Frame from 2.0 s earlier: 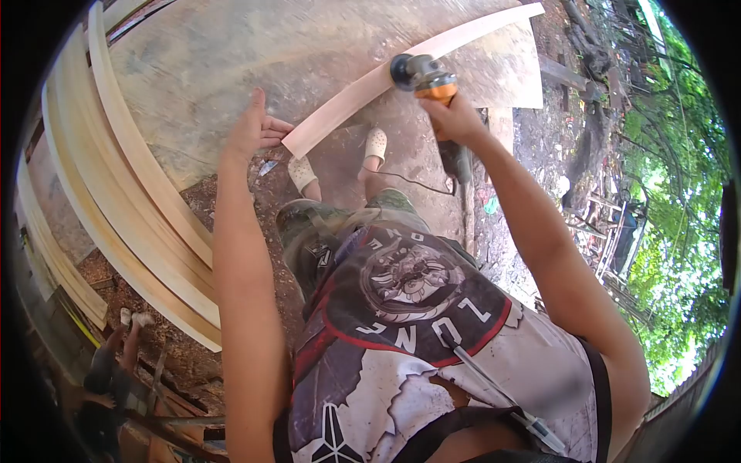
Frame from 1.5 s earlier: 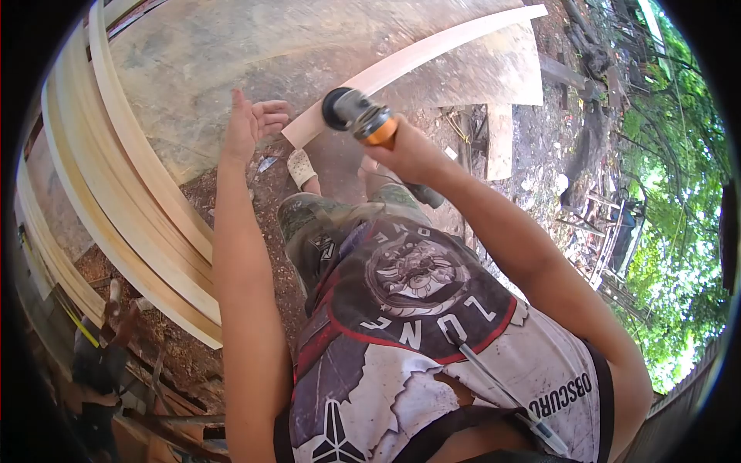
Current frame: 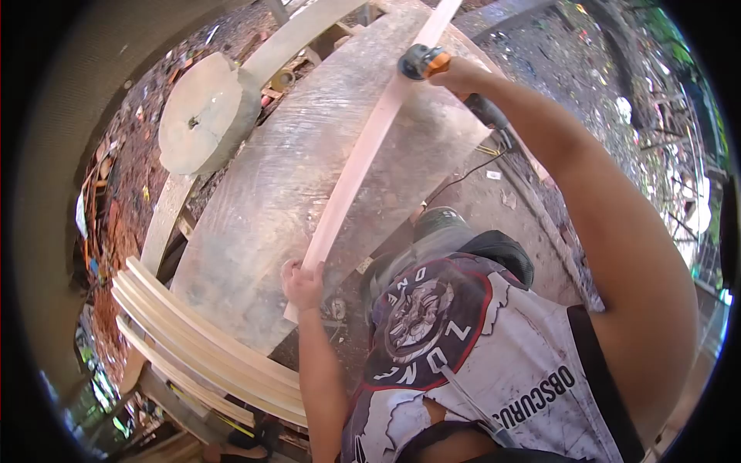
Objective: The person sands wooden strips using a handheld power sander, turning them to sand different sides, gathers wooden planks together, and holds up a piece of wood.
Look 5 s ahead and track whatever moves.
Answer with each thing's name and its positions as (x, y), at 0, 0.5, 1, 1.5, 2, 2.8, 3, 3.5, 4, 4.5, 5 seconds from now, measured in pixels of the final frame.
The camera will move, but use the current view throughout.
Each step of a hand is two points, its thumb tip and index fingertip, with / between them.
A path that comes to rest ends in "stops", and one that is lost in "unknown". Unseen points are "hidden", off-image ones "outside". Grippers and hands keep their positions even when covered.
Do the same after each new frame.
orange and black power sander: (438, 65) (430, 94) (455, 46) (404, 143) (325, 279) (326, 256) (372, 162) (469, 26) (515, 46) (529, 122) (371, 239)
pinkish wooden strip: (369, 142) (369, 139) (367, 146) (359, 174) (360, 165) (360, 165) (367, 151) (377, 134) (380, 167) (369, 170) (341, 210)
left hand: (319, 264)/(302, 265) (347, 231)/(322, 225) (325, 255)/(303, 250) (270, 303)/(283, 302) (319, 292)/(349, 286) (326, 276)/(338, 276) (338, 236)/(310, 225) (351, 212)/(336, 203) (367, 196)/(355, 190) (334, 238)/(320, 241) (298, 337)/(286, 329)
right hand: (432, 83)/(436, 78) (422, 109)/(419, 99) (446, 58)/(452, 57) (399, 162)/(400, 152) (333, 293)/(332, 271) (336, 280)/(334, 256) (374, 182)/(373, 168) (463, 38)/(460, 32) (508, 34)/(505, 33) (524, 137)/(514, 125) (380, 256)/(371, 240)

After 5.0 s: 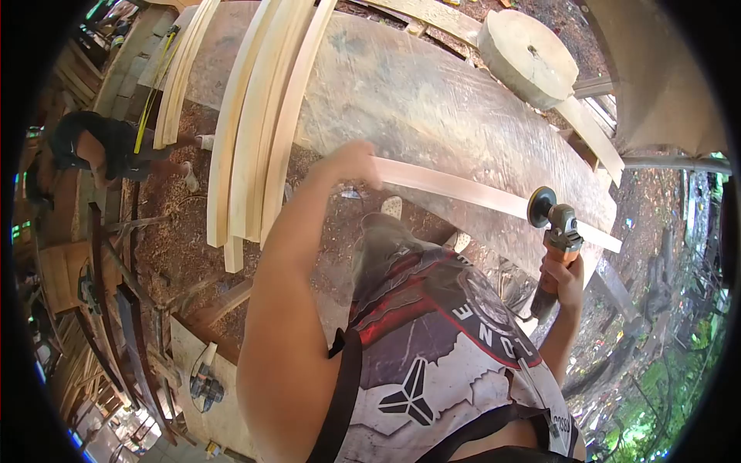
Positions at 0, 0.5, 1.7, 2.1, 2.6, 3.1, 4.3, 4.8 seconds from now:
orange and black power sander: (562, 251) (408, 171) (535, 193) (599, 242) (592, 270) (594, 235) (634, 276) (611, 290)
pinkish wooden strip: (475, 193) (440, 171) (460, 168) (479, 184) (466, 207) (479, 205) (469, 214) (463, 221)
left hand: (371, 185)/(369, 167) (305, 145)/(315, 138) (305, 124)/(320, 112) (306, 134)/(311, 118) (302, 175)/(314, 174) (354, 159)/(352, 163) (282, 198)/(274, 209) (320, 334)/(312, 319)
right hand: (553, 261)/(554, 250) (434, 175)/(432, 164) (511, 207)/(517, 202) (580, 241)/(578, 243) (579, 272)/(573, 271) (488, 241)/(493, 230) (623, 263)/(618, 267) (607, 287)/(603, 285)

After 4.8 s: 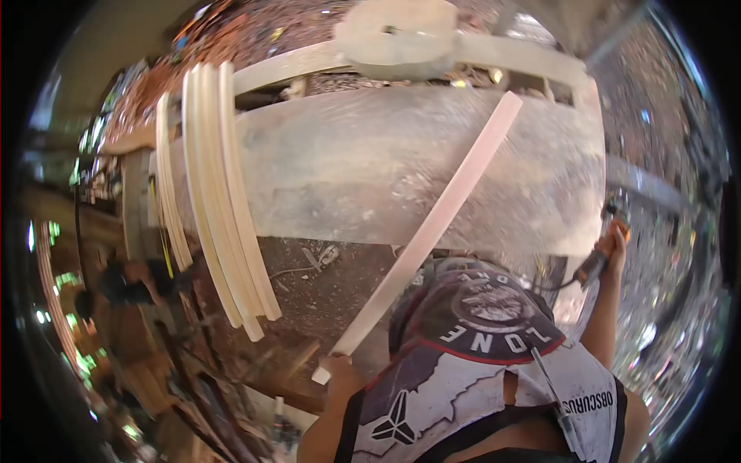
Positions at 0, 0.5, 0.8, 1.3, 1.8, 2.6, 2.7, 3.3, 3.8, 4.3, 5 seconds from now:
orange and black power sander: (614, 235) (597, 157) (515, 142) (400, 191) (515, 215) (581, 206) (583, 204) (579, 213) stops
pinkish wooden strip: (435, 226) (290, 213) (241, 224) (229, 208) (229, 208) (244, 240) (248, 240) (243, 233) (222, 256) (224, 261) (190, 242)
left hand: (343, 370)/(335, 359) (375, 334)/(364, 333) (271, 315)/(279, 312) (395, 255)/(400, 257) (484, 265)/(477, 245) (279, 333)/(288, 329) (277, 329)/(285, 323) (266, 321)/(262, 316) (247, 347)/(253, 344) (260, 378)/(262, 378) (242, 331)/(239, 331)
right hand: (617, 227)/(612, 227) (600, 144)/(595, 145) (518, 132)/(511, 137) (422, 175)/(413, 179) (512, 205)/(502, 207) (565, 205)/(566, 193) (565, 209)/(568, 202) (435, 280)/(444, 268) (246, 307)/(256, 295) (216, 278)/(219, 270) (215, 241)/(219, 226)

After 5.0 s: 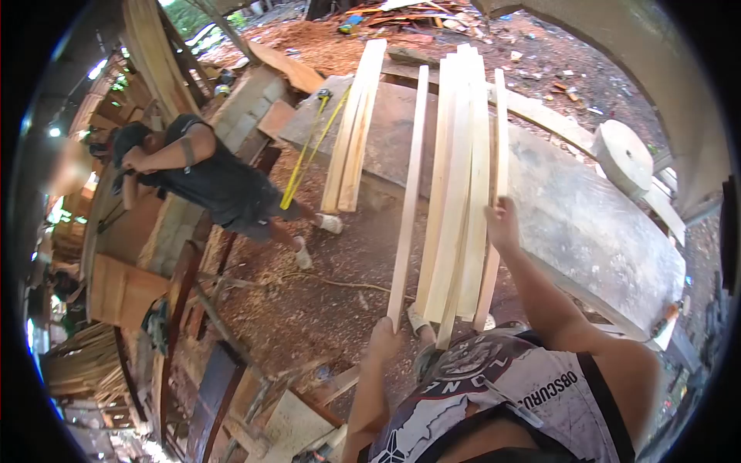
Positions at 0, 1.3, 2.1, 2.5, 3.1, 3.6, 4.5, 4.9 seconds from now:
pinkish wooden strip: (412, 185) (393, 163) stops
yellowish wooden strip with brown streak: (364, 123) (364, 123) (364, 123) (361, 131) (359, 172) (430, 231) (476, 203) (481, 197)
pale wooden plank: (500, 194) (450, 175) (431, 187) (426, 176) (509, 384) stops
left hand: (403, 329)/(391, 326) (343, 249)/(342, 261) (376, 242)/(370, 241) (345, 198)/(354, 204) (342, 245)/(363, 240) (428, 375)/(448, 354) (428, 397)/(429, 401) (424, 430)/(432, 432)
right hand: (487, 208)/(496, 198) (424, 241)/(429, 237) (434, 230)/(437, 238) (431, 236)/(434, 242) (519, 277)/(513, 275) (435, 285)/(417, 296) (551, 266)/(530, 261) (546, 271)/(522, 259)

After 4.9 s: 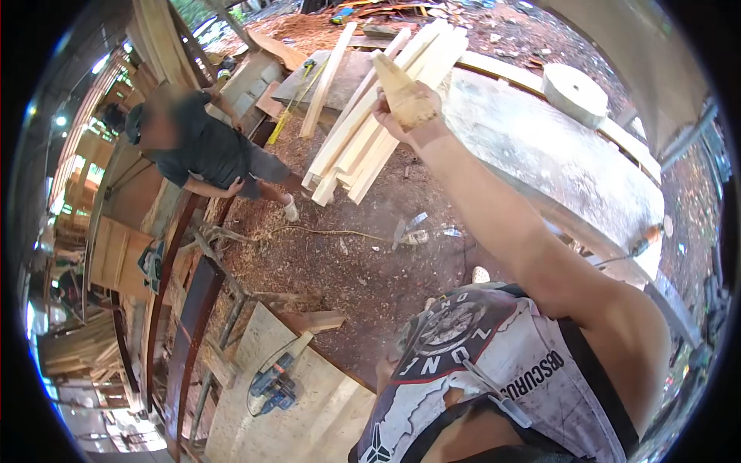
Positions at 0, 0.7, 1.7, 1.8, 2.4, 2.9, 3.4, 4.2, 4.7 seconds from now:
yellowish wooden strip with brown streak: (402, 90) (428, 108) (416, 74) (415, 75) (402, 81) (408, 86) (421, 75) (423, 90) (470, 135)
left hand: (389, 349)/(398, 355) (384, 340)/(402, 342) (385, 324)/(401, 329) (385, 324)/(401, 330) (381, 318)/(396, 323) (386, 324)/(399, 328) (388, 328)/(400, 331) (389, 328)/(402, 333) (391, 322)/(400, 330)
right hand: (414, 82)/(389, 73) (464, 116)/(443, 122) (426, 54)/(407, 71) (427, 54)/(406, 69) (429, 56)/(395, 72) (417, 73)/(402, 86) (428, 69)/(404, 75) (434, 85)/(410, 94) (535, 182)/(498, 188)

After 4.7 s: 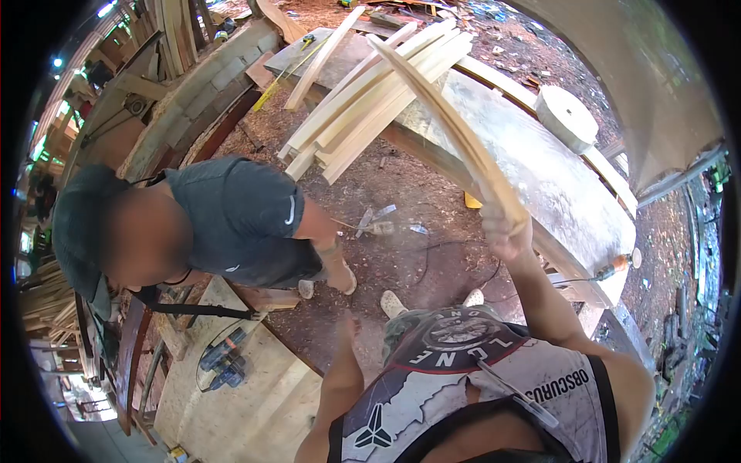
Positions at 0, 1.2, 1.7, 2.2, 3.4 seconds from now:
yellowish wooden strip with brown streak: (461, 133) (513, 163) (580, 154) (601, 138) (537, 182)
left hand: (348, 309)/(356, 318) (506, 142)/(504, 149) (493, 101)/(505, 91) (527, 85)/(534, 79) (537, 170)/(526, 165)
right hand: (517, 189)/(479, 189) (585, 253)/(584, 237) (656, 215)/(624, 197) (670, 194)/(658, 191) (624, 257)/(626, 262)

